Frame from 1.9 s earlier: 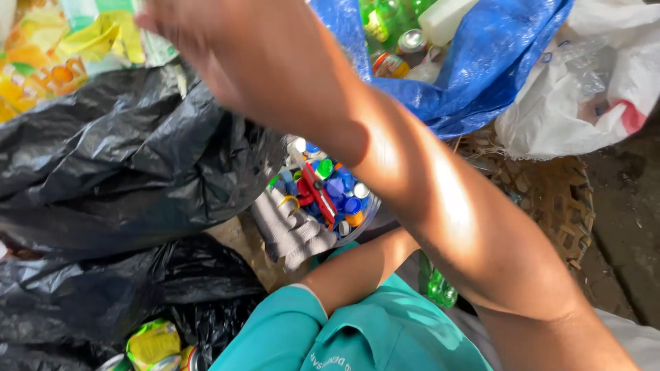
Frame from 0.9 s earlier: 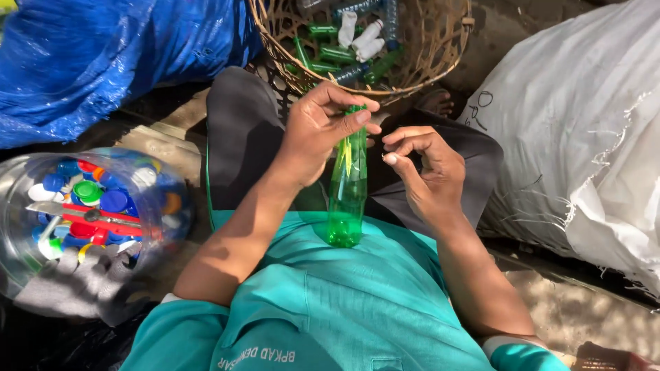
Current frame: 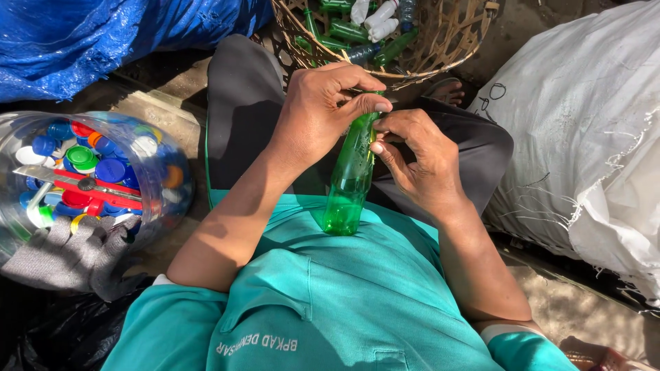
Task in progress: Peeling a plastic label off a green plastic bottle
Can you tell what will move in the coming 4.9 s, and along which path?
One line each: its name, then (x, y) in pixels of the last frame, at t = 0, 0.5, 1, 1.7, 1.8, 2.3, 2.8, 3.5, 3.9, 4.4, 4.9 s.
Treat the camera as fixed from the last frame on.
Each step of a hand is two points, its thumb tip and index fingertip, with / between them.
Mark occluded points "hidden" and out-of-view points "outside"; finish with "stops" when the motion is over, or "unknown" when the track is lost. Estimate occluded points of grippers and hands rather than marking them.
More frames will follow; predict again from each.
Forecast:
right hand: (372, 143)/(379, 128) (368, 143)/(373, 132) (366, 144)/(373, 135) (369, 146)/(383, 133) (369, 144)/(379, 134) (367, 145)/(375, 136) (366, 146)/(374, 138) (369, 147)/(389, 136) (375, 144)/(382, 139) (384, 130)/(384, 134) (384, 131)/(387, 143)

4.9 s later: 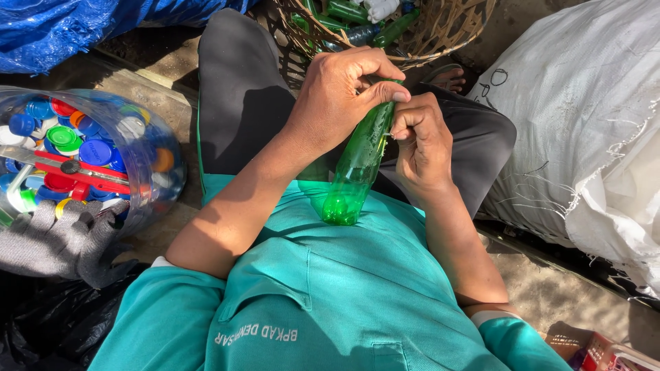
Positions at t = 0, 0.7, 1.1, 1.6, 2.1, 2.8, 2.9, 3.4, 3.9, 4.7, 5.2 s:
thin strip of plastic label: hidden hidden (395, 113) (436, 75) (450, 45) (455, 50) (436, 72) (438, 68) (441, 73) (439, 94) (438, 81)
left hand: (409, 94)/(401, 83) (403, 91)/(396, 83) (402, 91)/(396, 83) (407, 90)/(401, 86) (410, 95)/(402, 89) (412, 96)/(403, 88) (411, 95)/(401, 86) (402, 93)/(394, 83) (399, 92)/(392, 86) (393, 84)/(385, 76) (392, 83)/(384, 78)
right hand: (392, 119)/(394, 132) (383, 140)/(423, 118) (379, 135)/(406, 118) (395, 127)/(449, 86) (394, 121)/(458, 58) (402, 122)/(462, 68) (398, 136)/(451, 83) (378, 142)/(445, 84) (376, 138)/(442, 92) (380, 146)/(443, 115) (382, 139)/(440, 102)

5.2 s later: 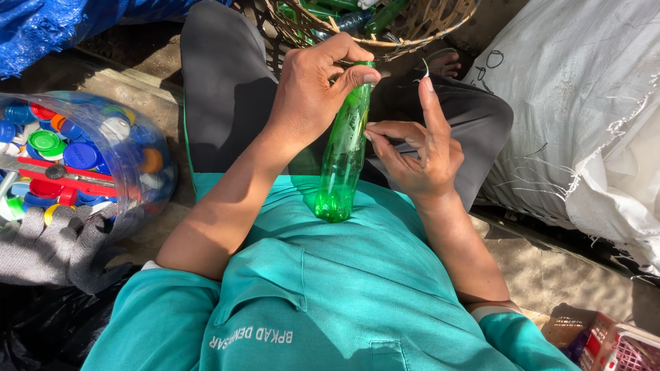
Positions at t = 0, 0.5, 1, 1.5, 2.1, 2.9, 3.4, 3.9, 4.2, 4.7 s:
green plastic bottle: (345, 146) (348, 147) (348, 147) (347, 145) (356, 140) (353, 147) (354, 152) (356, 152) stops
thin strip of plastic label: (426, 67) (431, 73) (448, 64) (433, 55) (415, 76) (415, 63) (414, 55) (415, 61) (424, 72) (431, 68)
left hand: (377, 72)/(369, 66) (379, 75)/(376, 66) (378, 73)/(374, 67) (376, 71)/(372, 68) (380, 103)/(390, 51) (380, 97)/(395, 60) (383, 92)/(396, 64) (384, 89)/(391, 63) (378, 92)/(393, 66) (378, 93)/(395, 58)
right hand: (372, 130)/(428, 90) (376, 130)/(433, 93) (378, 137)/(448, 86) (374, 129)/(439, 75) (393, 130)/(426, 85) (380, 136)/(407, 106) (384, 134)/(418, 71) (384, 126)/(419, 79) (389, 125)/(434, 88) (383, 135)/(435, 89)

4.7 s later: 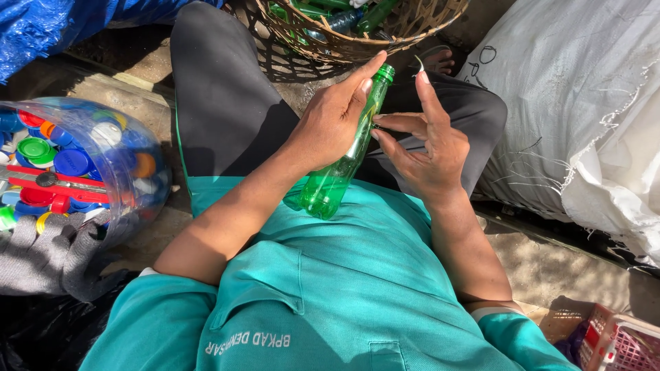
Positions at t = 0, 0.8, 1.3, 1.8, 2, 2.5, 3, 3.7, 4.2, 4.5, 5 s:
green plastic bottle: (351, 147) (355, 148) (358, 150) (360, 136) (362, 131) (356, 134) (352, 128) (341, 110) (330, 127) (337, 93) (329, 111)
thin strip of plastic label: (420, 63) (416, 81) (442, 77) (404, 94) (395, 120) (412, 111) hidden hidden hidden hidden hidden
left hand: (368, 90)/(383, 54) (373, 87)/(388, 53) (378, 90)/(395, 56) (371, 86)/(375, 26) (370, 84)/(369, 25) (365, 83)/(378, 46) (355, 75)/(365, 39) (337, 57)/(340, 35) (317, 47)/(323, 29) (322, 44)/(329, 31) (309, 56)/(317, 51)
right hand: (375, 132)/(424, 84) (388, 119)/(430, 86) (407, 106)/(457, 86) (419, 114)/(417, 100) (397, 123)/(412, 118) (415, 114)/(422, 90) (429, 107)/(421, 118) (386, 113)/(387, 117) (166, 135)/(115, 137) outside outside

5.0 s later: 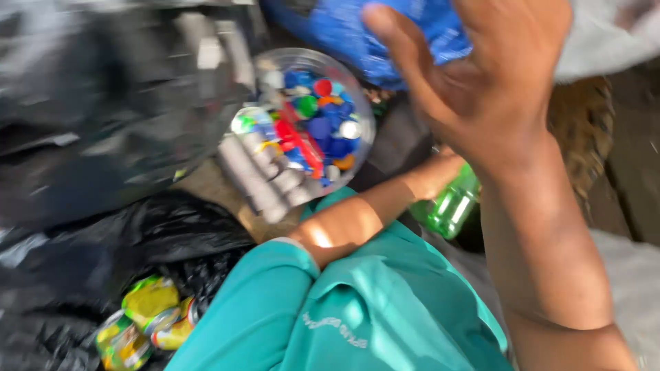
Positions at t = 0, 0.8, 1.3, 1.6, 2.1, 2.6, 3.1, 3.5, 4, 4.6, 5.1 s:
green plastic bottle: (454, 200) (552, 286) (540, 285) (533, 286) (531, 288) (534, 290) (535, 292) (530, 290) (540, 292) stops
left hand: (473, 158)/(478, 158) (572, 275)/(598, 230) (543, 292)/(581, 237) (534, 298)/(571, 242) (530, 301)/(567, 244) (534, 303)/(569, 245) (534, 307)/(570, 248) (529, 304)/(569, 250) (540, 309)/(574, 249) (551, 309)/(577, 249) (547, 310)/(580, 252)
right hand: (433, 25)/outside (542, 276)/(577, 274) (539, 281)/(558, 281) (547, 283)/(554, 283) (544, 284)/(548, 286) (549, 290)/(550, 292) (544, 287)/(548, 289) (540, 286)/(541, 288) (542, 292)/(560, 294) (554, 279)/(560, 286) (555, 289)/(557, 299)

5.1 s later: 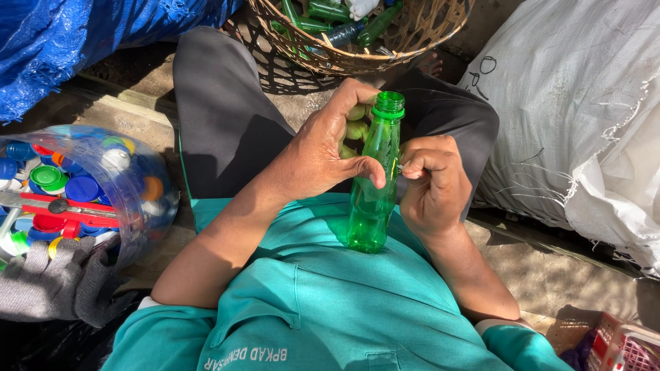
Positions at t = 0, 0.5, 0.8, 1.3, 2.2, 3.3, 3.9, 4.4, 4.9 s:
green plastic bottle: (375, 175) (376, 175) (377, 174) (377, 173) (376, 171) (386, 175) (340, 150) (318, 137) (327, 122)
right hand: (409, 155)/(410, 166) (407, 167)/(438, 163) (402, 158)/(435, 152) (407, 160)/(436, 154) (407, 178)/(474, 148) (413, 164)/(491, 123) (464, 157)/(541, 95) (443, 139)/(461, 127) (463, 132)/(475, 126)

